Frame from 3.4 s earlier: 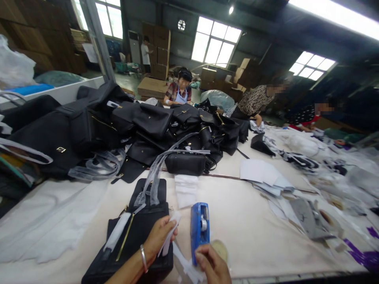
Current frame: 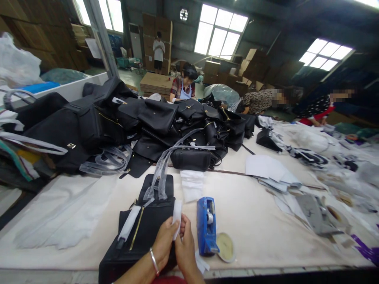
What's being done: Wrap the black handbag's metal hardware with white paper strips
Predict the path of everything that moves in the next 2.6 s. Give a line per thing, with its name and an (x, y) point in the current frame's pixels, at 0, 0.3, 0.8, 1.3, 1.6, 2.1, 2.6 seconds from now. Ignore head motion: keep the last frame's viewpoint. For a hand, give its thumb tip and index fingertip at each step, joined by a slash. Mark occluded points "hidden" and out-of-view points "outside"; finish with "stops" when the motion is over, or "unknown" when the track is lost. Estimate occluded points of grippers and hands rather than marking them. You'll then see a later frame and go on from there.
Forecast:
piece of clear tape: hidden hidden hidden hidden (215, 236) (216, 261) (198, 252)
left hand: (182, 220)/(183, 222) (183, 220)/(182, 223) (187, 225)/(184, 227) (186, 226)/(183, 234) (185, 227)/(183, 234) stops
right hand: (177, 229)/(181, 215) (177, 237)/(181, 216) (183, 221)/(182, 222) (220, 240)/(220, 248) (219, 243)/(220, 251) (217, 258)/(217, 264) (197, 246)/(192, 249)

